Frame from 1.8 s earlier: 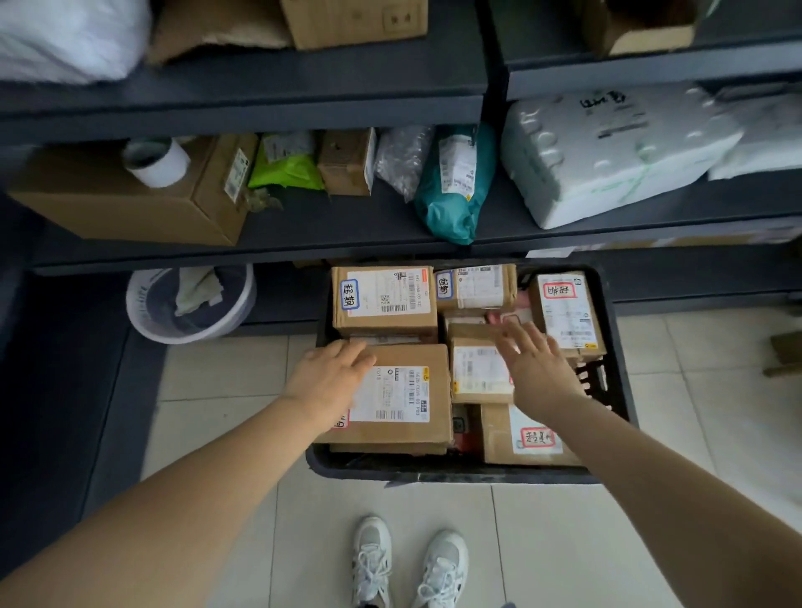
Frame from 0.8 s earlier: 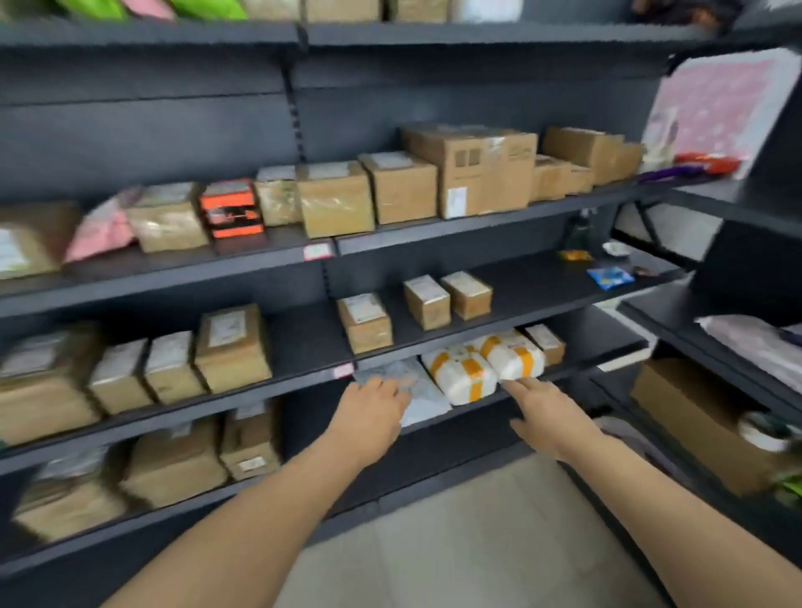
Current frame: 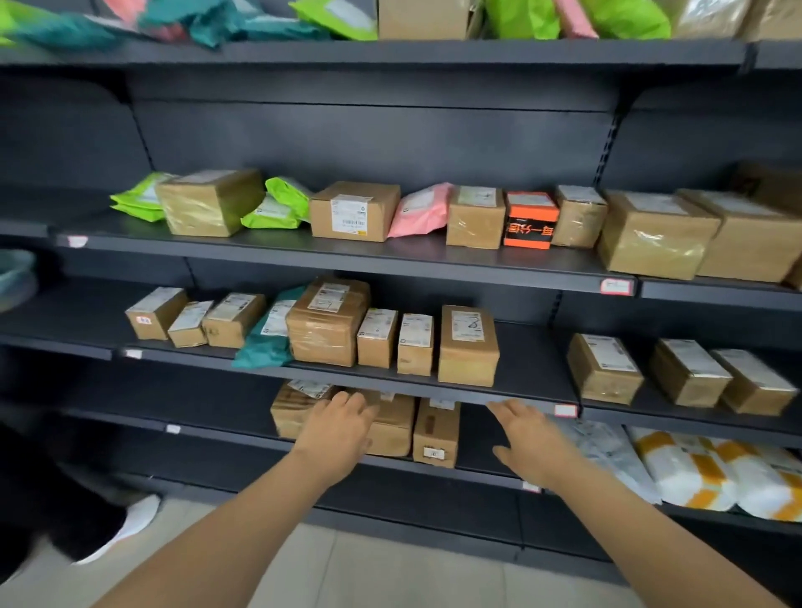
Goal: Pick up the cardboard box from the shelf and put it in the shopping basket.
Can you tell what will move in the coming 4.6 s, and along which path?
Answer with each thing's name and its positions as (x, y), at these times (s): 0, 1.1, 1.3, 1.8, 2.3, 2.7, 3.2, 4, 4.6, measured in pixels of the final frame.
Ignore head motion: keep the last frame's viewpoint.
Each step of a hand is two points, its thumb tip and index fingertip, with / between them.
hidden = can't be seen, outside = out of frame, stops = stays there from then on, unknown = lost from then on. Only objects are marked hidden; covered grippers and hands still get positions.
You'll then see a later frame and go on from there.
long narrow cardboard box: (436, 430) (436, 430) (436, 430) (440, 419) (463, 427) (462, 428) (457, 423) (499, 434) (502, 435)
left hand: (374, 430)/(380, 396) (397, 430)/(403, 408) (400, 452)/(401, 428) (411, 434)/(397, 422) (412, 428)/(401, 407) (412, 427)/(402, 406) (412, 427)/(402, 406) (422, 427)/(411, 405) (418, 426)/(410, 404)
right hand: (490, 443)/(488, 394) (433, 449)/(442, 426) (425, 457)/(436, 431) (411, 438)/(434, 425) (457, 440)/(479, 429) (438, 462)/(454, 438) (438, 473)/(446, 448) (478, 453)/(500, 432) (475, 459)/(496, 439)

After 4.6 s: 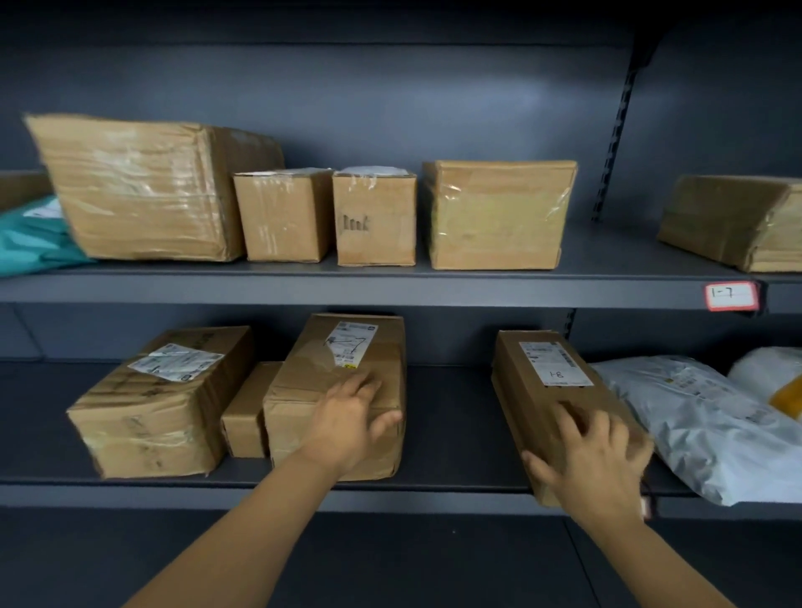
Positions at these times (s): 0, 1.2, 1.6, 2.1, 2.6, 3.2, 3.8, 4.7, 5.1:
large cardboard box with torn label: (338, 394) (395, 417) (416, 415) (423, 405) (425, 416) stops
small flat cardboard box with red-bordered sticker: (251, 410) (251, 410) (251, 410) (249, 397) (275, 413) (264, 433) (240, 424) hidden hidden
left hand: (397, 401)/(376, 365) (352, 464)/(335, 398) (361, 409)/(354, 395) (258, 416)/(246, 385) (253, 468)/(258, 408) (213, 465)/(193, 420) (179, 420)/(182, 407) unknown
right hand: (525, 460)/(556, 413) (440, 418)/(466, 392) (370, 436)/(368, 389) (355, 458)/(362, 408) (286, 441)/(326, 415) (285, 428)/(303, 417) (271, 402)/(282, 405) unknown

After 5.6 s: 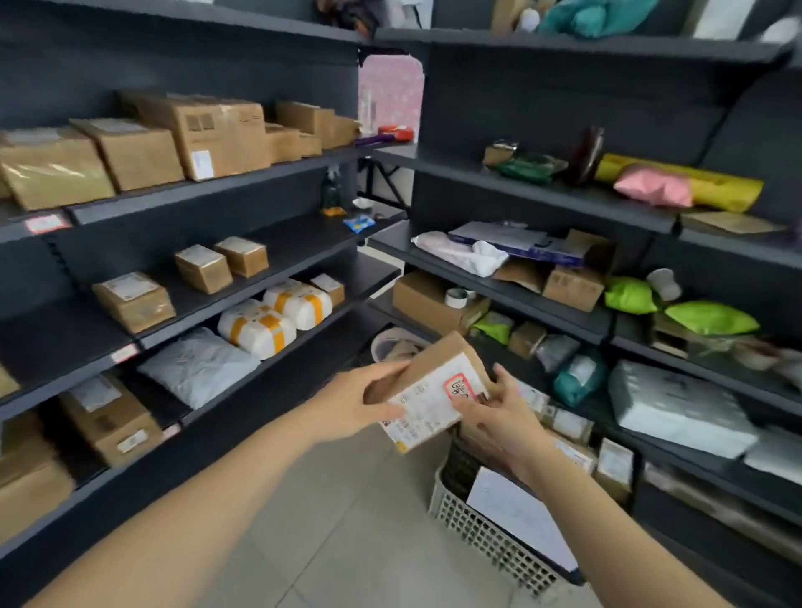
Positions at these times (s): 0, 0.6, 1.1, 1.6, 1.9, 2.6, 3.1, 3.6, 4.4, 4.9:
small flat cardboard box with red-bordered sticker: (430, 392) (638, 404) (627, 478) (583, 510) (588, 503) (618, 467) hidden hidden hidden hidden
left hand: (407, 411)/(412, 359) (608, 391)/(615, 379) (560, 424)/(566, 414) (525, 450)/(533, 436) (529, 441)/(535, 427) (505, 363)/(503, 346) (211, 413)/(200, 387) outside outside outside
right hand: (442, 400)/(478, 363) (653, 421)/(662, 393) (646, 482)/(658, 483) (607, 510)/(612, 512) (611, 505)/(621, 500) (591, 387)/(594, 369) (351, 354)/(350, 325) outside outside outside

